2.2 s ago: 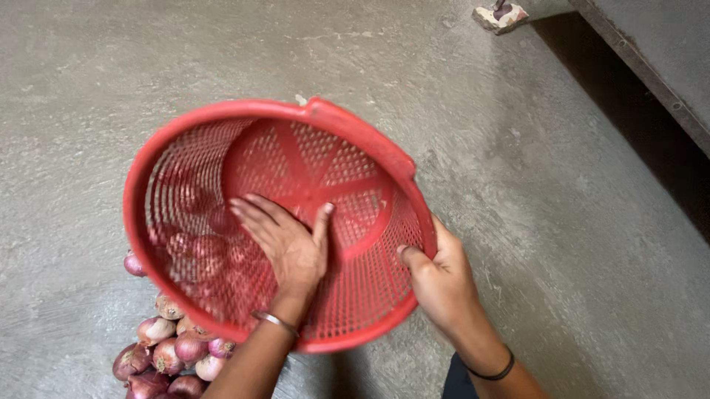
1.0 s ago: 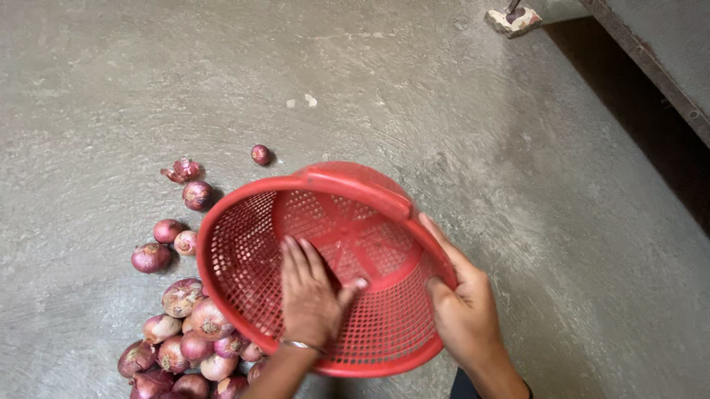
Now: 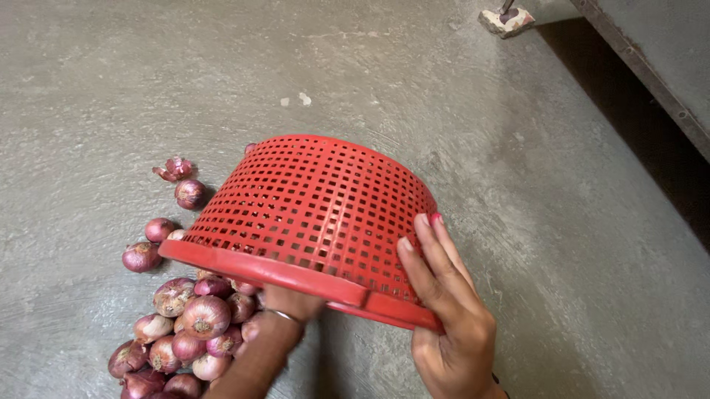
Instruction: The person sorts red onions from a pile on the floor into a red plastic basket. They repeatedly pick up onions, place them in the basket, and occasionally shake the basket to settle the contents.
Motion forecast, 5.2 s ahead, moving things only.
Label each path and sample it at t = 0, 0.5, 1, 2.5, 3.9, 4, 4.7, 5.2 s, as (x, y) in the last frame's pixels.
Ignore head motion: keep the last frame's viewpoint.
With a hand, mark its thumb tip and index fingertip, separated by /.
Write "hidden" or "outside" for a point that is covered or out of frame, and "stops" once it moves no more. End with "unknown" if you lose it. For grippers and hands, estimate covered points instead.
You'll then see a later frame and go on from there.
red plastic basket: (311, 227) (348, 218) (359, 205) (304, 288) (366, 209) (364, 217) (330, 188) (321, 220)
left hand: (338, 275)/(331, 243) (352, 309)/(356, 258) (407, 338)/(420, 285) (376, 278)/(350, 215) (259, 225)/(303, 209) (199, 218)/(283, 210) (188, 210)/(234, 201) (177, 224)/(231, 204)
right hand: (429, 310)/(404, 244) (460, 296)/(453, 221) (431, 272)/(465, 201) (421, 298)/(411, 224) (410, 297)/(390, 283) (393, 309)/(376, 294) (338, 352)/(368, 237) (425, 272)/(477, 197)

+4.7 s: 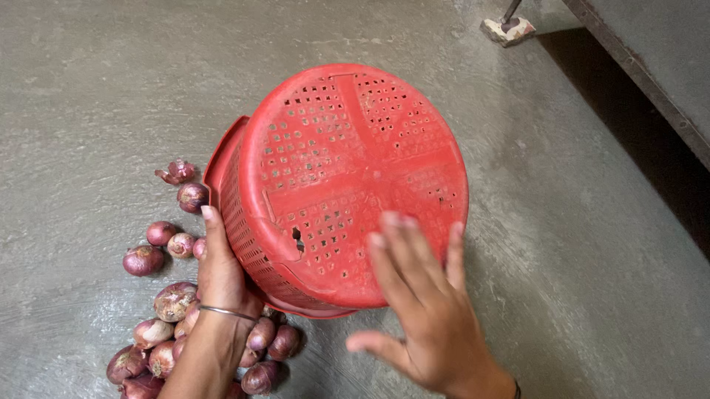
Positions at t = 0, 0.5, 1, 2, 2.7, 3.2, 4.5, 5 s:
red plastic basket: (338, 191) (329, 222) (337, 190) (322, 243) (380, 186) (385, 209) (432, 193) (445, 195)
left hand: (203, 209)/(245, 202) (192, 222)/(242, 204) (345, 307)/(323, 295) (349, 260)/(332, 220) (320, 250)/(298, 233) (273, 219)/(300, 210) (341, 183)/(358, 185) (360, 181)/(374, 185)
right hand: (348, 348)/(379, 236) (434, 271)/(485, 200) (543, 215)/(480, 198) (381, 322)/(362, 299) (475, 258)/(492, 219) (449, 258)/(470, 218) (486, 238)/(502, 214) (495, 245)/(514, 221)

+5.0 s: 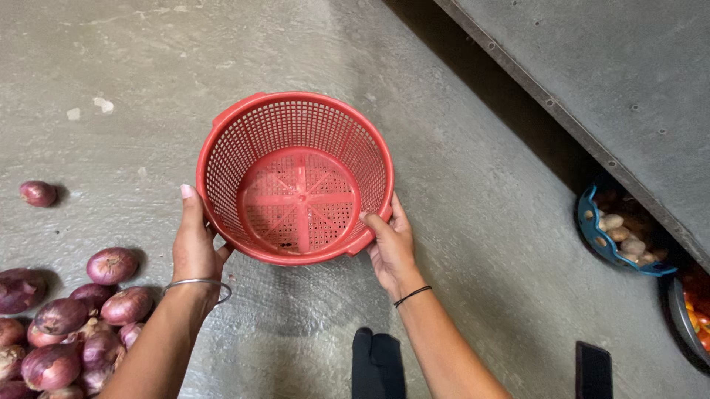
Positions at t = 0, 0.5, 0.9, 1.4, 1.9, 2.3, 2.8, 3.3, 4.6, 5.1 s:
large pale red onion: outside outside outside outside outside outside outside outside (142, 369) (150, 355)
left hand: (182, 190)/(217, 184) (190, 193)/(227, 190) (199, 192)/(225, 183) (192, 200)/(222, 194) (126, 275)/(163, 249) (73, 362)/(60, 326) outside outside (113, 361)/(130, 335) (107, 344)/(121, 306)
right hand: (365, 216)/(381, 184) (366, 218)/(381, 188) (367, 218)/(382, 187) (368, 212)/(397, 178) (220, 280)/(225, 219) (138, 348)/(129, 286) (99, 397)/(68, 347) (99, 390)/(77, 348) (144, 353)/(133, 339) (160, 328)/(147, 327)

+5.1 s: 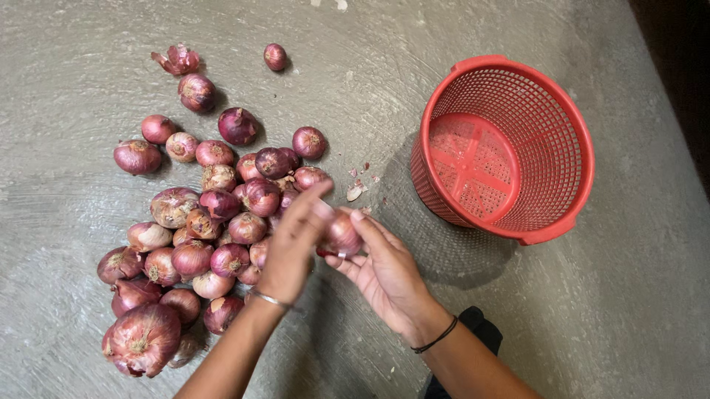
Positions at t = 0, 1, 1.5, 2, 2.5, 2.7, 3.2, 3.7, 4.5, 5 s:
large pale red onion: (342, 233) (328, 231) (342, 229) (349, 220) (351, 217) (341, 224) (359, 222) (449, 174) (478, 165) hidden
left hand: (321, 208)/(325, 185) (312, 200)/(332, 213) (315, 204)/(331, 213) (356, 233)/(357, 206) (326, 208)/(331, 200) (340, 219)/(332, 197) (364, 226)/(351, 195) (429, 182)/(420, 148) (450, 174)/(444, 164) (438, 172)/(436, 156)
right hand: (361, 216)/(337, 211) (347, 232)/(347, 191) (362, 226)/(349, 205) (374, 217)/(362, 198) (350, 244)/(360, 192) (360, 224)/(351, 199) (356, 256)/(345, 191) (420, 205)/(439, 144) (451, 173)/(460, 152) (447, 169)/(445, 155)

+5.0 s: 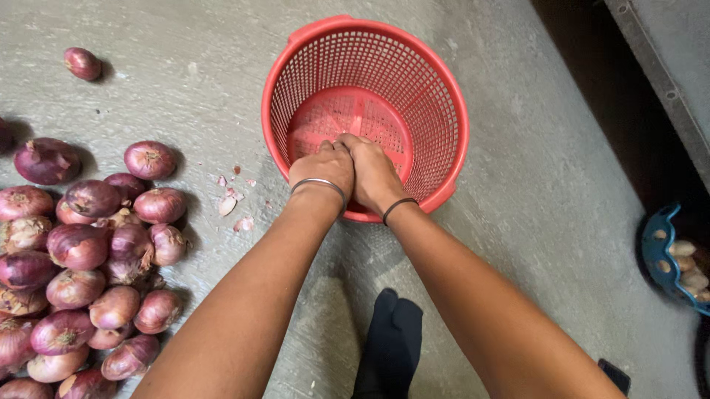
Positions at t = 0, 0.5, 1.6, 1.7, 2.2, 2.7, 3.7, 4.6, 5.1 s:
medium red onion: (160, 206) (160, 206) (160, 206) (160, 206) (160, 206) (160, 206) hidden (174, 201) (183, 193)
left hand: (337, 164)/(333, 144) (329, 174)/(330, 159) (326, 164)/(322, 134) (331, 177)/(318, 128) (308, 158)/(297, 109) (262, 143)/(259, 76) (171, 230)/(154, 160) (161, 247)/(137, 190) (161, 219)/(138, 162)
right hand: (342, 160)/(338, 142) (339, 157)/(339, 157) (333, 155)/(331, 136) (333, 157)/(329, 135) (304, 132)/(303, 117) (270, 100)/(270, 62) (180, 210)/(172, 161) (173, 221)/(164, 180) (178, 224)/(177, 171)

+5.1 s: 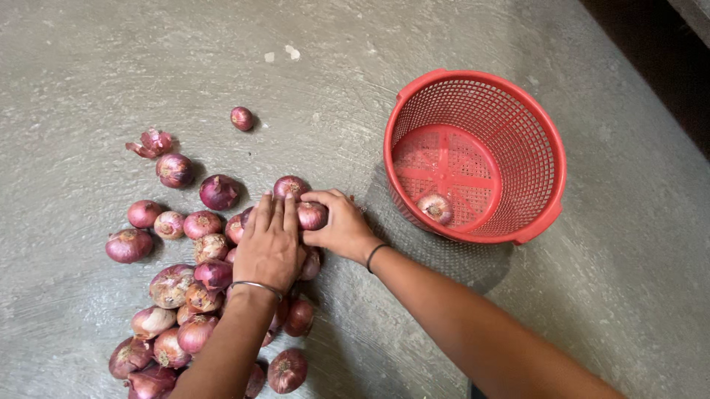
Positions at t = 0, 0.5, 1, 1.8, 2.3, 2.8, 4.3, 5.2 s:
medium red onion: (312, 215) (319, 228) (324, 227) (339, 226) (342, 196) (391, 146) (421, 185) (417, 161)
left hand: (297, 234)/(287, 193) (320, 252)/(309, 210) (311, 250)/(310, 209) (299, 224)/(309, 187) (316, 213)/(330, 168) (355, 169)/(375, 123) (419, 195)/(416, 175) (405, 181)/(401, 146)
right hand: (307, 238)/(305, 199) (329, 210)/(326, 209) (318, 251)/(318, 209) (329, 251)/(334, 204) (332, 215)/(346, 167) (373, 168)/(397, 118) (418, 195)/(419, 171) (421, 178)/(433, 145)

